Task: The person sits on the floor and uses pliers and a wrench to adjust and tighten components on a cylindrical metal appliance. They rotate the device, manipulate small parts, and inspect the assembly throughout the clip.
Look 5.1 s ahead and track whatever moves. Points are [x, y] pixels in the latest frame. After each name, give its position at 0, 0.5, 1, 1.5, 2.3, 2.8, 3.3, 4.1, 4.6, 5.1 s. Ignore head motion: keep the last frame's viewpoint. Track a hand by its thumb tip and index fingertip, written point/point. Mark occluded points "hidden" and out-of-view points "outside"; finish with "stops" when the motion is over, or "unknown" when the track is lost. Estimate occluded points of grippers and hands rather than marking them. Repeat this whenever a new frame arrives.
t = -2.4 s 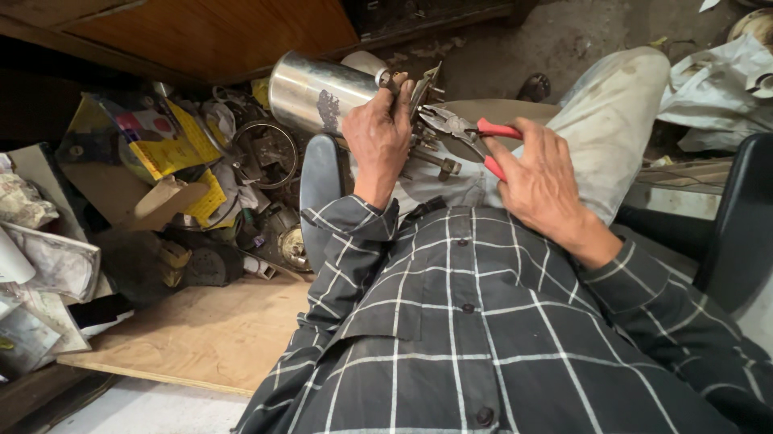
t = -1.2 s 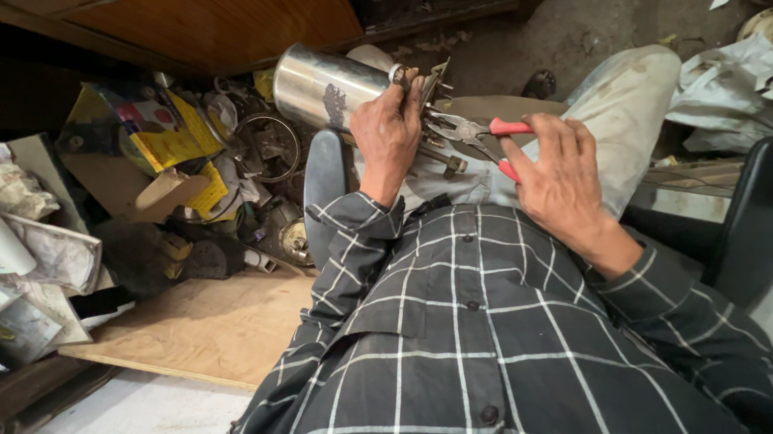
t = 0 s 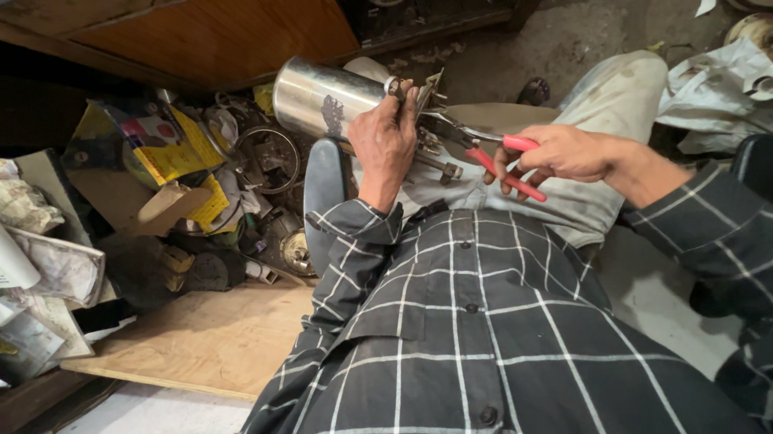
right hand: [517, 167]/[500, 173] [512, 181]/[499, 143] [498, 168]/[490, 143] [520, 175]/[501, 175] [506, 171]/[489, 140] [497, 183]/[504, 153] [524, 185]/[510, 181] [516, 163]/[522, 161] [524, 178]/[515, 165] [505, 166]/[499, 141]

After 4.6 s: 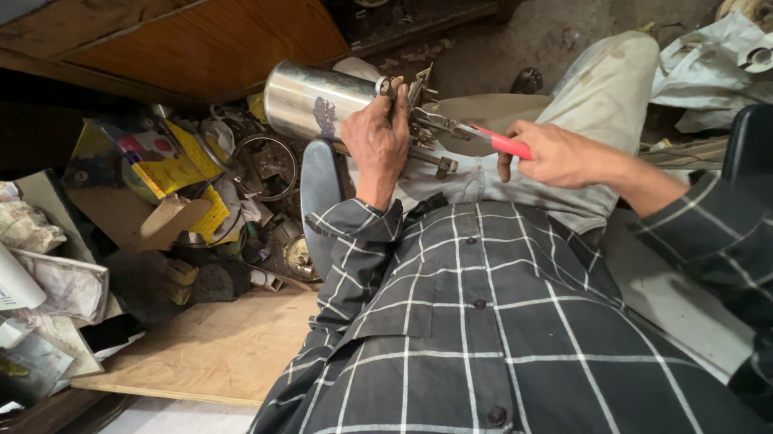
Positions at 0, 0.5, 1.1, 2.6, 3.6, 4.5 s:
red-handled pliers: [473, 133] [471, 122] [472, 134] [468, 130] [468, 117] [469, 120]
silver combination wrench: [388, 90] [382, 87] [388, 94] [386, 101] [382, 74] [384, 84]
left hand: [403, 88]/[401, 85] [399, 84]/[396, 81] [403, 90]/[399, 81] [398, 89]/[395, 75] [399, 70]/[396, 75] [398, 82]/[394, 72]
right hand: [524, 165]/[514, 153] [503, 153]/[496, 129] [515, 161]/[505, 152] [515, 157]/[507, 150] [506, 140]/[503, 131] [515, 143]/[515, 145]

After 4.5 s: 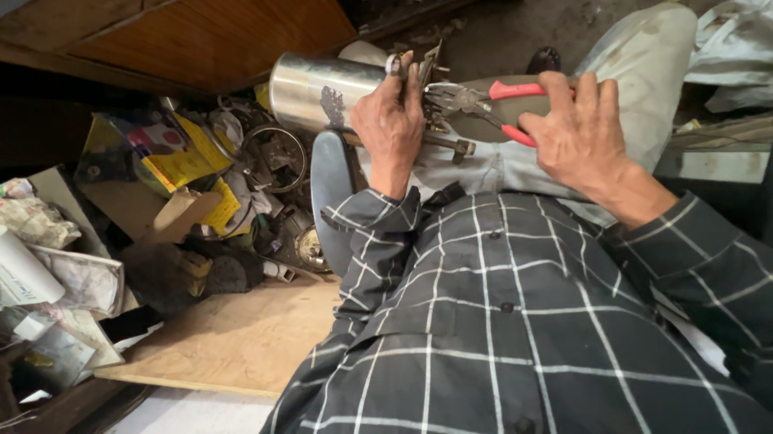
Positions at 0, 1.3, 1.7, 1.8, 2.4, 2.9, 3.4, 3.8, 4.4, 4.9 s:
steel cylindrical tank with flange and pipes: [348, 98] [358, 94] [350, 85] [349, 88] [373, 86] [488, 117] [514, 121] [502, 114] [506, 103] [503, 108]
silver combination wrench: [397, 70] [397, 80] [389, 88] [389, 89] [359, 101] [367, 96] [420, 63] [422, 60] [401, 93] [395, 96]
left hand: [413, 67]/[408, 57] [417, 71]/[412, 61] [411, 75]/[407, 65] [411, 76]/[406, 65] [381, 81]/[391, 68] [377, 83]/[412, 65] [430, 54]/[463, 48] [427, 52]/[456, 46] [413, 86]/[434, 88] [410, 90]/[434, 92]
right hand: [537, 130]/[537, 132] outside outside [478, 15]/[468, 6] [459, 41]/[438, 54] [514, 19]/[536, 45] [552, 35]/[570, 65] [547, 43]/[564, 64] [553, 31]/[570, 51] [548, 31]/[564, 21]

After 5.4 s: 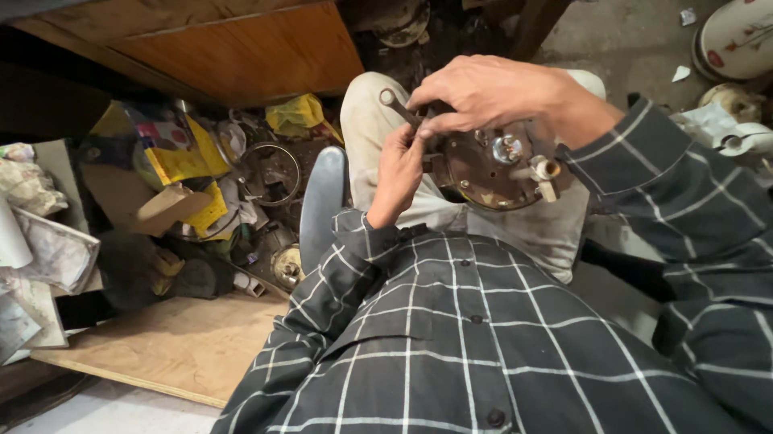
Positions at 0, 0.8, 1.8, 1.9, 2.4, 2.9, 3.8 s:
steel cylindrical tank with flange and pipes: [489, 159] [508, 170] [499, 180] [498, 187] [502, 188] [510, 183] [517, 181]
silver combination wrench: [408, 116] [475, 128] [467, 138] [467, 143] [474, 130] [509, 111] [477, 132]
left hand: [427, 123]/[439, 133] [475, 181]/[432, 119] [462, 188]/[436, 107] [463, 190]/[445, 110] [478, 185]/[479, 144] [480, 148]/[492, 152] [479, 135]/[492, 126]
right hand: [424, 129]/[418, 101] [484, 125]/[477, 113] [487, 138]/[465, 132] [477, 137]/[474, 131] [487, 120]/[478, 114] [520, 114]/[505, 102] [487, 125]/[475, 122]

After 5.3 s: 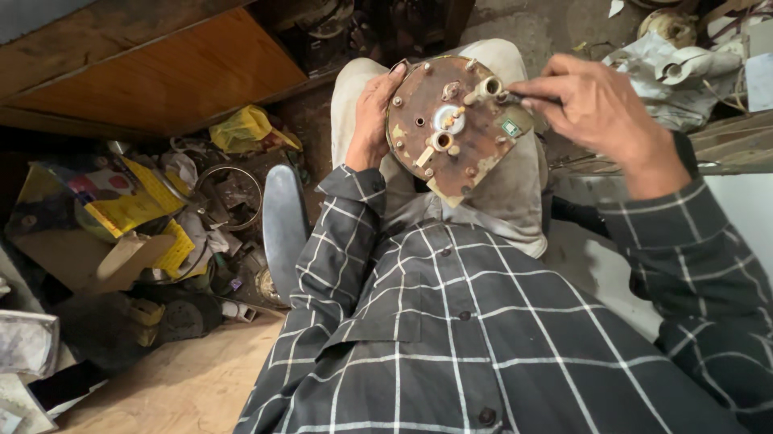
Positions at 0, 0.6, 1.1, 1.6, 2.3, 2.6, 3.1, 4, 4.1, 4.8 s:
steel cylindrical tank with flange and pipes: [453, 125] [462, 119] [462, 113] [462, 113] [457, 108] [460, 109] [461, 108] [451, 95] stops
silver combination wrench: [529, 99] [523, 74] [556, 87] [530, 96] [518, 94] [522, 94] [520, 99] [511, 108] [509, 106] [504, 111]
left hand: [397, 70]/[413, 73] [475, 111]/[487, 18] [458, 84]/[480, 9] [482, 82]/[495, 9] [476, 45]/[477, 14] [478, 37]/[469, 15] [487, 38]/[495, 38] [466, 11]/[470, 32] [466, 7]/[474, 20] [484, 26]/[480, 27]
right hand: [535, 104]/[519, 89] [539, 77]/[516, 68] [548, 102]/[540, 84] [531, 107]/[523, 85] [523, 102]/[521, 93] [519, 106]/[522, 98] [529, 107]/[522, 98] [502, 118]/[506, 102] stops

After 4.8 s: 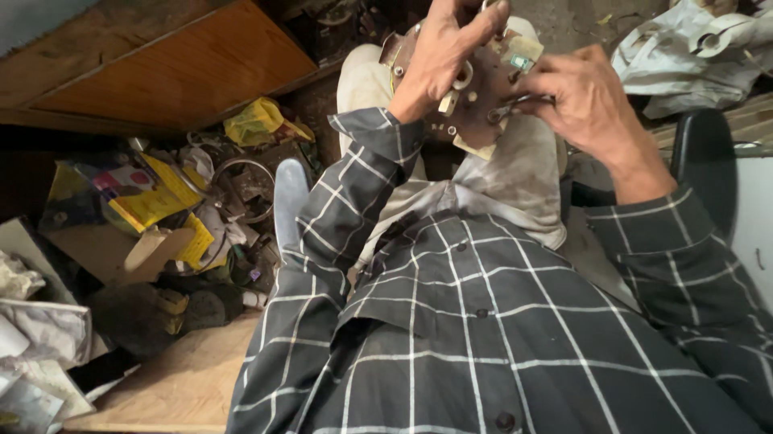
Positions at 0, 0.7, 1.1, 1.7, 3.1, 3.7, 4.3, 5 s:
steel cylindrical tank with flange and pipes: [465, 89] [463, 89] [470, 86] hidden [465, 83] [417, 83] [449, 146] [467, 143]
silver combination wrench: [522, 101] [545, 93] [516, 122] [529, 107] [513, 120] [495, 85] [470, 115] [427, 171]
left hand: [500, 11]/[496, 12] [511, 20]/[497, 6] [519, 26]/outside unknown
right hand: [523, 108]/[522, 92] [545, 107]/[539, 92] [530, 124]/[509, 112] [537, 112]/[524, 101] [520, 130]/[520, 116] [489, 90]/[478, 78] [480, 120]/[466, 101] [429, 207]/[424, 194]

